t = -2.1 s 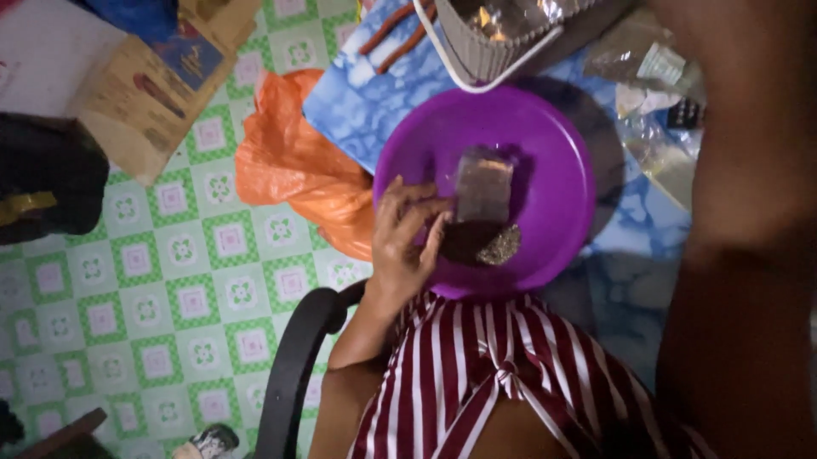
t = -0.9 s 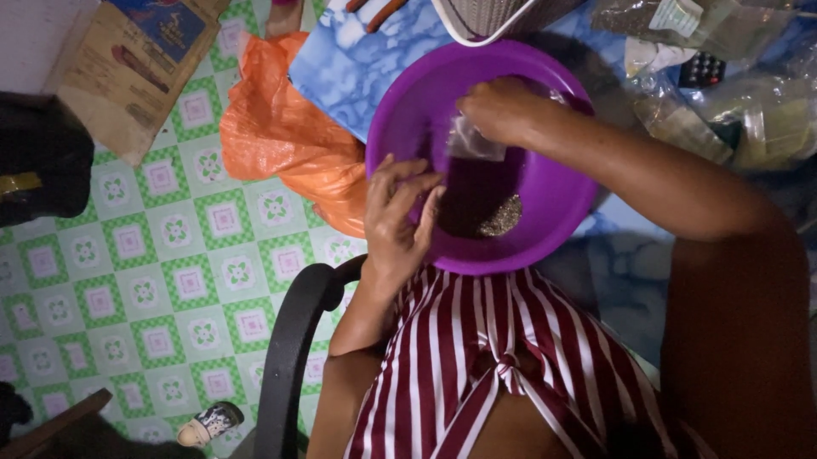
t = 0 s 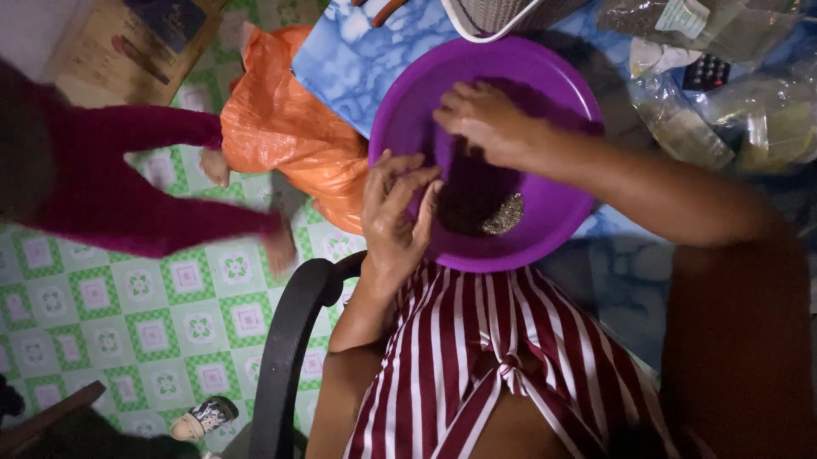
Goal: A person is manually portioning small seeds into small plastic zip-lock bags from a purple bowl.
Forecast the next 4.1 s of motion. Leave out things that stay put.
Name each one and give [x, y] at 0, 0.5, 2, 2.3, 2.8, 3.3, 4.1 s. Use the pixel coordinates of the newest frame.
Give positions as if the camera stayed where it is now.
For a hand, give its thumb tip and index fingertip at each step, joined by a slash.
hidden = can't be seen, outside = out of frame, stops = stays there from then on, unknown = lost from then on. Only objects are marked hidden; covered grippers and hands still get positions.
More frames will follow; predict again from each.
small clear zip-lock bag: hidden hidden hidden [493, 157] [498, 170] [506, 175] [513, 187]
left hand: [436, 182]/[437, 170] [436, 175]/[442, 165] [423, 165]/[415, 146] [436, 158]/[441, 132] [454, 155]/[453, 143] [455, 164]/[459, 154] [475, 183]/[471, 159]
right hand: [477, 134]/[438, 117] [425, 149]/[427, 130] [484, 97]/[483, 104] [507, 124]/[507, 130] [507, 144]/[507, 158] [521, 136]/[520, 134] [506, 151]/[516, 149]

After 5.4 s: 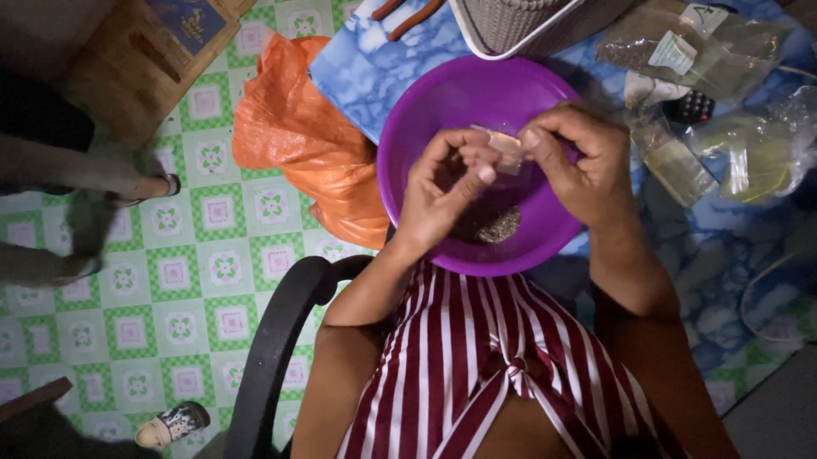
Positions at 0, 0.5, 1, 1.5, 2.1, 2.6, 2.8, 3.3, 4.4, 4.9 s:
small clear zip-lock bag: [503, 156] [496, 191] [497, 214] [499, 225] [504, 234] [497, 237] [502, 235] [505, 226] [498, 168] [505, 161]
left hand: [494, 169]/[484, 134] [487, 158]/[494, 160] [485, 186]/[495, 199] [485, 189]/[490, 206] [490, 193]/[490, 208] [488, 190]/[490, 203] [487, 197]/[491, 211] [494, 191]/[497, 204] [508, 177]/[502, 146] [499, 167]/[491, 158]
right hand: [526, 128]/[521, 142] [504, 150]/[512, 169] [497, 173]/[519, 191] [502, 179]/[521, 195] [503, 183]/[525, 201] [499, 202]/[523, 219] [505, 177]/[531, 205] [516, 170]/[534, 198] [499, 182]/[500, 182] [513, 174]/[537, 138]

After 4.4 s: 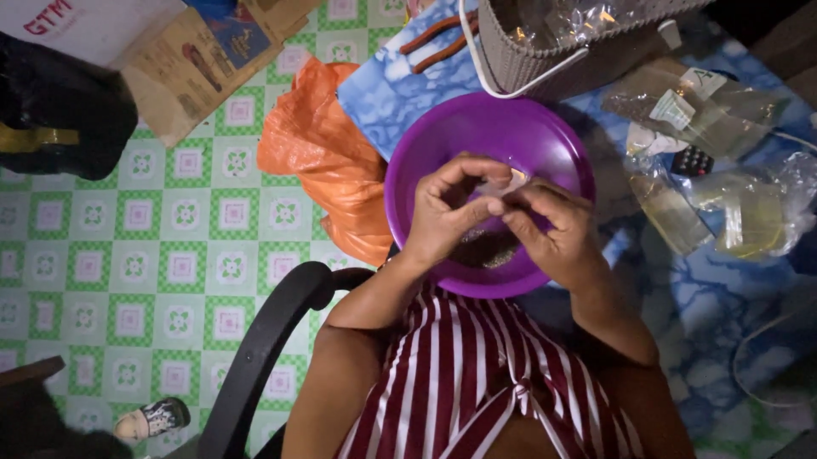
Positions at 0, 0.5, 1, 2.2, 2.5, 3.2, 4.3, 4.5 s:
small clear zip-lock bag: [500, 191] [507, 186] [517, 191] [519, 197] [510, 195] [496, 197] [483, 186] [476, 183]
left hand: [508, 200]/[506, 172] [502, 191]/[495, 182] [516, 205]/[501, 191] [529, 229]/[514, 210] [520, 219]/[500, 208] [517, 223]/[503, 185] [455, 164]/[468, 154] [457, 164]/[471, 158]
right hand: [499, 204]/[501, 205] [514, 199]/[538, 168] [524, 194]/[526, 188] [506, 212]/[517, 211] [512, 216]/[520, 204] [504, 207]/[504, 199] [457, 230]/[480, 173] [455, 227]/[474, 181]

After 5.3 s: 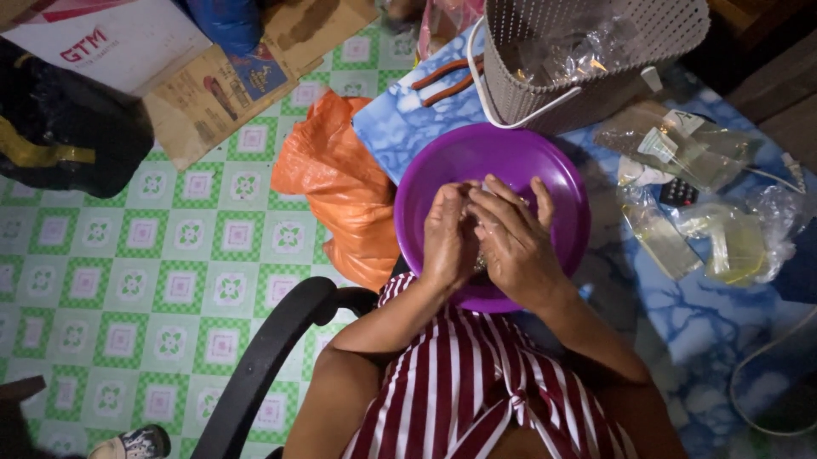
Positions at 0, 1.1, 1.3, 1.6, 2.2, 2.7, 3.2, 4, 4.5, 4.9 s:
left hand: [448, 187]/[471, 186] [458, 189]/[474, 184] [462, 190]/[476, 179] [470, 197]/[482, 184] [460, 188]/[476, 183] [469, 194]/[481, 186] [471, 190]/[485, 184] [467, 194]/[481, 186] [466, 193]/[480, 187] [462, 189]/[477, 184]
right hand: [473, 226]/[469, 206] [458, 236]/[474, 207] [457, 237]/[477, 205] [450, 242]/[478, 202] [478, 220]/[484, 202] [483, 220]/[484, 211] [487, 219]/[486, 207] [475, 232]/[480, 214] [479, 230]/[486, 207] [481, 234]/[482, 208]

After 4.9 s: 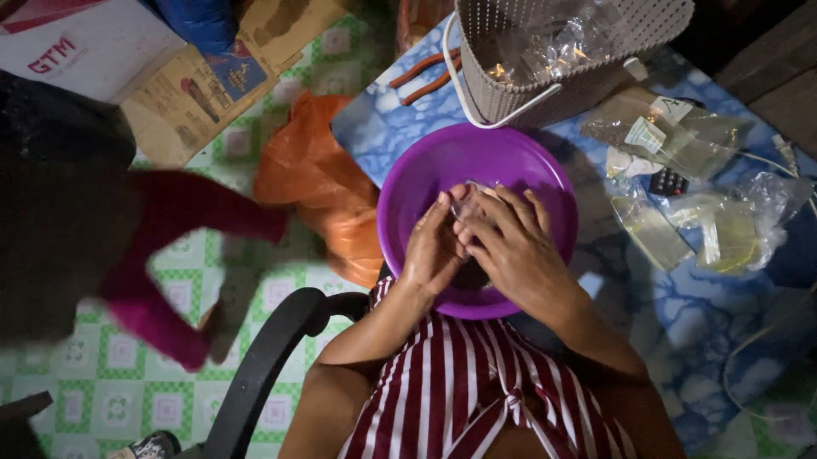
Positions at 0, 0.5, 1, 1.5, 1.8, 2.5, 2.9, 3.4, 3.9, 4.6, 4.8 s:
small clear zip-lock bag: [466, 207] [449, 198] [447, 196] [452, 196] [451, 197] [451, 198] [452, 199] [458, 203] [474, 209] stops
left hand: [446, 198]/[461, 189] [423, 187]/[439, 178] [422, 184]/[438, 174] [427, 185]/[442, 175] [428, 187]/[443, 178] [428, 187]/[443, 179] [429, 189]/[446, 181] [436, 190]/[448, 184] [455, 197]/[466, 189] stops
right hand: [466, 245]/[465, 219] [498, 248]/[498, 232] [467, 271]/[478, 255] [469, 284]/[483, 276] [479, 280]/[488, 287] [476, 279]/[483, 281] [479, 269]/[481, 273] [486, 239]/[479, 235] [486, 218]/[481, 211] stops

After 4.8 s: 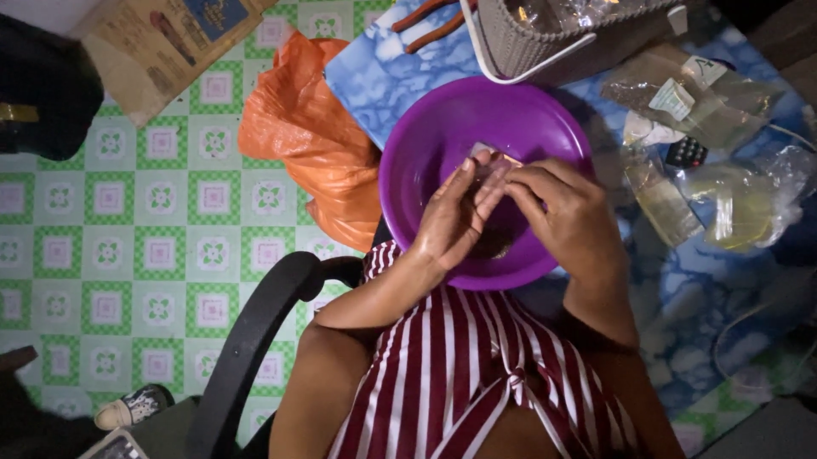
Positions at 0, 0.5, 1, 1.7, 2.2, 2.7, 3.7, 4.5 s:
small clear zip-lock bag: [493, 176] [492, 178] [489, 170] [475, 161] [475, 161] [474, 163] [487, 172] [504, 176]
left hand: [469, 164]/[484, 153] [471, 166]/[489, 156] [457, 158]/[483, 152] [444, 150]/[470, 143] [448, 151]/[473, 144] [448, 150]/[474, 145] [459, 157]/[478, 145] [475, 167]/[498, 158]
right hand: [506, 183]/[502, 177] [502, 183]/[503, 181] [516, 175]/[518, 171] [484, 239]/[495, 239] [485, 249]/[496, 245] [485, 243]/[491, 243] [505, 181]/[513, 182] [524, 169]/[529, 164]

